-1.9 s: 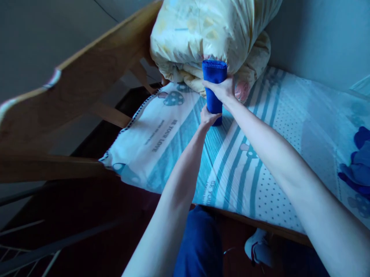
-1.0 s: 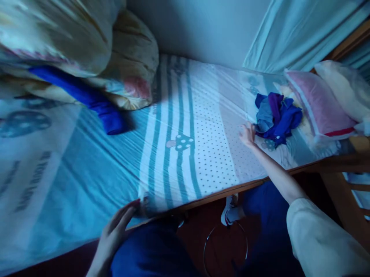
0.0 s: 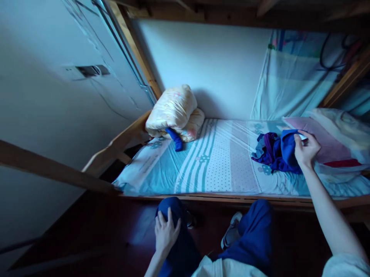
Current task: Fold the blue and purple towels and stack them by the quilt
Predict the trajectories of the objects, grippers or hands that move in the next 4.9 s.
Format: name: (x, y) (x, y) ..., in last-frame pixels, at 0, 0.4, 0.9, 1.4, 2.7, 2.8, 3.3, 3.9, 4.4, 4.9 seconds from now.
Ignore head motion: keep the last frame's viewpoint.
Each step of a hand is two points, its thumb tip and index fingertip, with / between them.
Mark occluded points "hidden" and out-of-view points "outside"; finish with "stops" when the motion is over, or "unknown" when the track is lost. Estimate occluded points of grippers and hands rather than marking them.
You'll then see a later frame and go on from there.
blue towel with white tag: (290, 148) (252, 171) (232, 202) (230, 195) (206, 195) (204, 196) (189, 201) (189, 189) (204, 185) (208, 192)
left hand: (179, 217)/(173, 207) (225, 190)/(225, 173) (226, 192)/(236, 183) (204, 181)/(216, 180) (207, 189)/(198, 198) (204, 191)/(195, 200) (137, 169)/(138, 177) (111, 179)/(114, 177) (124, 182)/(125, 180) (126, 182)/(131, 185)
right hand: (294, 134)/(293, 131) (255, 155)/(253, 148) (237, 176)/(237, 167) (243, 182)/(239, 178) (211, 206)/(213, 204) (209, 204)/(211, 205) (241, 198)/(236, 197) (264, 175)/(260, 174) (278, 169)/(274, 171) (285, 179)/(288, 180)

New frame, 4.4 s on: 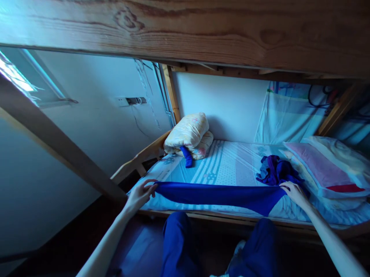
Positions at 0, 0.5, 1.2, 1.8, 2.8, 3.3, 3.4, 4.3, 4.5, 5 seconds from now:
blue towel with white tag: (217, 195) (221, 200) (222, 188) (214, 171) (213, 187) (213, 183) stops
left hand: (161, 184)/(157, 185) (160, 186)/(159, 190) (174, 169)/(171, 172) (172, 176)/(172, 177) (177, 198)/(178, 199) (203, 198)/(202, 191) (203, 200)/(202, 192) (203, 199)/(202, 191) (203, 199)/(202, 191) (214, 196)/(214, 188)
right hand: (281, 186)/(278, 187) (287, 194)/(290, 196) (273, 176)/(274, 178) (257, 179)/(255, 178) (254, 205)/(252, 206) (205, 193)/(205, 187) (204, 194)/(205, 188) (237, 194)/(241, 188) (222, 196)/(225, 189) (223, 197)/(225, 189)

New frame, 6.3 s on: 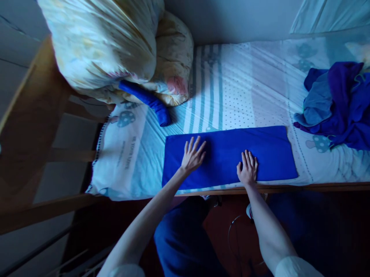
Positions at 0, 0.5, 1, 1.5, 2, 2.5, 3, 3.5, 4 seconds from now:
blue towel with white tag: (229, 156) (229, 156) (229, 156) (229, 156) (229, 156) (229, 156) (229, 156) (213, 160) (214, 177)
left hand: (200, 150)/(199, 140) (210, 159)/(207, 148) (218, 171)/(218, 158) (219, 172)/(217, 158) (218, 172)/(217, 158) (218, 172)/(217, 159) (223, 181)/(224, 171) (228, 182)/(227, 190) (228, 200)/(229, 204)
right hand: (240, 164)/(241, 152) (241, 163)/(242, 151) (241, 163)/(241, 152) (241, 148)/(240, 138) (275, 132)/(278, 124) (221, 135)/(223, 131) (221, 135)/(222, 128) (221, 134)/(224, 129) (221, 138)/(222, 137)

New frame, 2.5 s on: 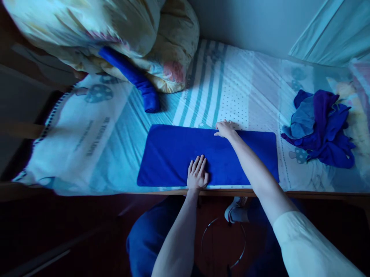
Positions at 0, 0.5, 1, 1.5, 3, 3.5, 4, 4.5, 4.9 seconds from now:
blue towel with white tag: (209, 156) (209, 156) (204, 157) (207, 174) hidden outside (280, 169) (231, 160) (234, 172)
left hand: (205, 171)/(206, 157) (210, 180)/(211, 170) (215, 182)/(213, 191) (214, 201)/(213, 205) unknown
right hand: (213, 134)/(216, 129) (212, 134)/(215, 126) (213, 132)/(217, 128) (215, 136)/(216, 135) outside (352, 212)/(344, 194) (309, 149)/(303, 136) (253, 180)/(250, 176) (256, 190)/(254, 190)

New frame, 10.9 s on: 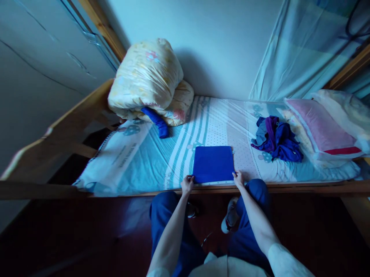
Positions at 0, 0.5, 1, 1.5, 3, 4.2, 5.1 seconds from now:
left hand: (192, 176)/(193, 177) (192, 175)/(192, 176) (200, 182)/(201, 175) (195, 180)/(199, 173) (192, 178)/(192, 177) (192, 178)/(191, 178) (202, 181)/(199, 174)
right hand: (233, 173)/(233, 172) (233, 172)/(234, 172) (227, 178)/(225, 173) (230, 177)/(225, 172) (232, 172)/(232, 173) (231, 172)/(232, 174) (229, 180)/(227, 171)

